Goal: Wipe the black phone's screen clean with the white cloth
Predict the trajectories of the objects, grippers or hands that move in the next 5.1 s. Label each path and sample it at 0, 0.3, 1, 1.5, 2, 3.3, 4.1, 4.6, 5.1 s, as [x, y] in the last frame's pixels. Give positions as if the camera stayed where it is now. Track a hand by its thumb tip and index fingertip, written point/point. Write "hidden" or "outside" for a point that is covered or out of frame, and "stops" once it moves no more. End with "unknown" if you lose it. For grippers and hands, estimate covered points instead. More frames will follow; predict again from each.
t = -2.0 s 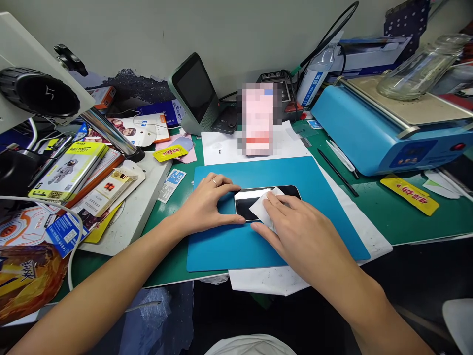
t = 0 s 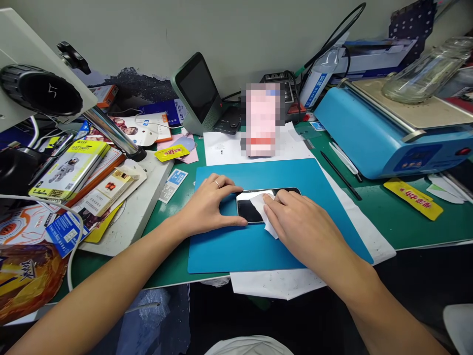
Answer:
white cloth: [263, 208] [263, 208] [263, 207] [263, 206] [272, 219] [291, 218] [285, 219] [306, 226] [288, 216]
right hand: [267, 206]/[264, 202] [269, 206]/[265, 202] [270, 205]/[266, 199] [269, 202]/[267, 200] [280, 221]/[273, 210] [299, 218]/[290, 208] [289, 231]/[275, 216] [310, 228]/[299, 213] [291, 222]/[285, 208]

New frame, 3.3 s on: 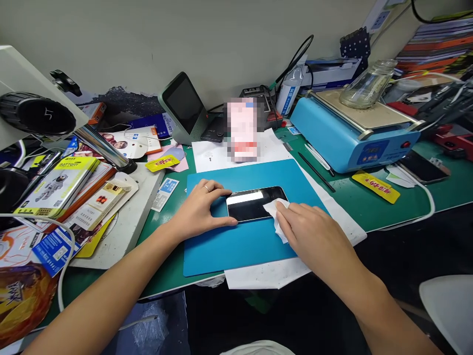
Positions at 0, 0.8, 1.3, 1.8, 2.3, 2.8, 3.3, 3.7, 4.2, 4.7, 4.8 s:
white cloth: [276, 213] [270, 214] [288, 219] [273, 212] [288, 219] [265, 201] [262, 203] [257, 203] [258, 203] stops
right hand: [282, 212]/[275, 204] [274, 224]/[262, 213] [292, 219]/[282, 208] [275, 216]/[270, 205] [292, 222]/[285, 210] [267, 205]/[262, 198] [265, 205]/[259, 202] [260, 205]/[255, 201] [261, 205]/[257, 207] [260, 204]/[256, 207] [263, 207]/[256, 205]

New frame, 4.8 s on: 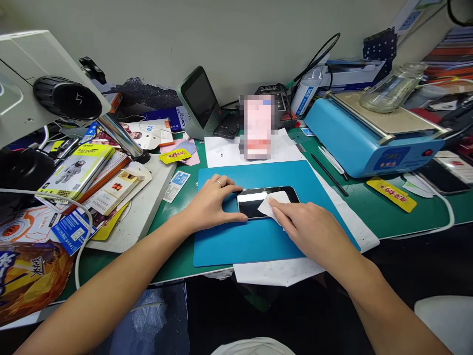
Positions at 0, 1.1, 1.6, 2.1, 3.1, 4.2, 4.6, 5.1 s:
white cloth: [271, 204] [249, 202] [251, 197] [253, 197] [293, 216] [292, 213] [299, 214] [324, 190]
right hand: [275, 205]/[267, 203] [254, 206]/[250, 206] [255, 199]/[253, 206] [257, 200]/[252, 202] [295, 220]/[289, 208] [299, 216]/[289, 204] [302, 216]/[294, 202] [327, 186]/[320, 184]

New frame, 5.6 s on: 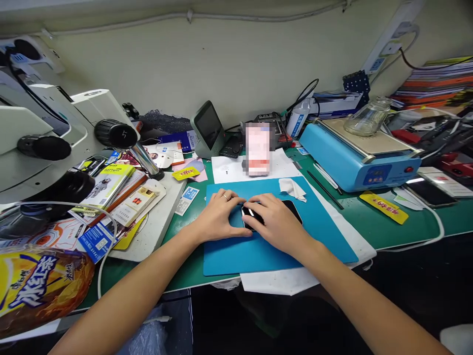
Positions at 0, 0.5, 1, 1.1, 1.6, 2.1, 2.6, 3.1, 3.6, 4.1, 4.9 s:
left hand: [253, 234]/[248, 203] [250, 231]/[249, 195] [251, 231]/[250, 193] [251, 232]/[251, 194] [251, 232]/[250, 193] [252, 231]/[251, 189] stops
right hand: [251, 214]/[247, 205] [245, 206]/[241, 207] [250, 202]/[241, 207] stops

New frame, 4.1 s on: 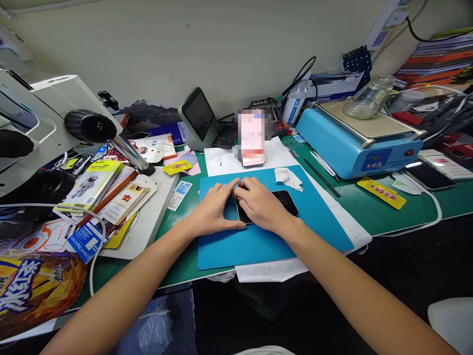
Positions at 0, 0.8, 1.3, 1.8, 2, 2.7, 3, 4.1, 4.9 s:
white cloth: [288, 178] [288, 178] [288, 178] [288, 178] [288, 178] [288, 178] [288, 178] [288, 178] [302, 181]
clear glass screen protector: hidden hidden hidden [268, 205] [268, 205] [268, 202] [266, 196] [261, 186] [257, 183]
left hand: [246, 225]/[244, 178] [246, 225]/[244, 177] [247, 224]/[246, 177] [246, 224]/[247, 184] [246, 224]/[247, 187] [249, 223]/[248, 194] [244, 201]/[245, 198] [234, 191]/[237, 195] [233, 190]/[233, 184]
right hand: [242, 196]/[234, 202] [241, 194]/[234, 200] [241, 192]/[234, 199] [292, 184]/[281, 186] [303, 187]/[292, 186] [299, 189]/[289, 185] [299, 187]/[287, 186] [294, 192]/[284, 177] [314, 192]/[304, 183]

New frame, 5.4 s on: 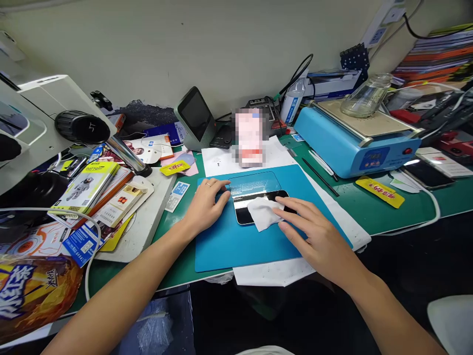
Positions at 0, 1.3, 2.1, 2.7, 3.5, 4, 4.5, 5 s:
white cloth: [264, 212] [291, 193] [296, 220] [268, 220] [256, 214] [257, 217] [258, 215] [257, 213]
left hand: [228, 190]/[232, 183] [229, 193]/[235, 190] [231, 194]/[235, 190] [246, 221]/[249, 195] [241, 204]/[242, 207] [236, 207]/[248, 212] [236, 206]/[242, 212] [240, 207]/[246, 200]
right hand: [281, 224]/[268, 208] [272, 224]/[274, 192] [309, 204]/[302, 205] [283, 209]/[276, 210] [263, 212]/[263, 190] [277, 216]/[267, 221] [279, 227]/[265, 222] [269, 218]/[265, 208]

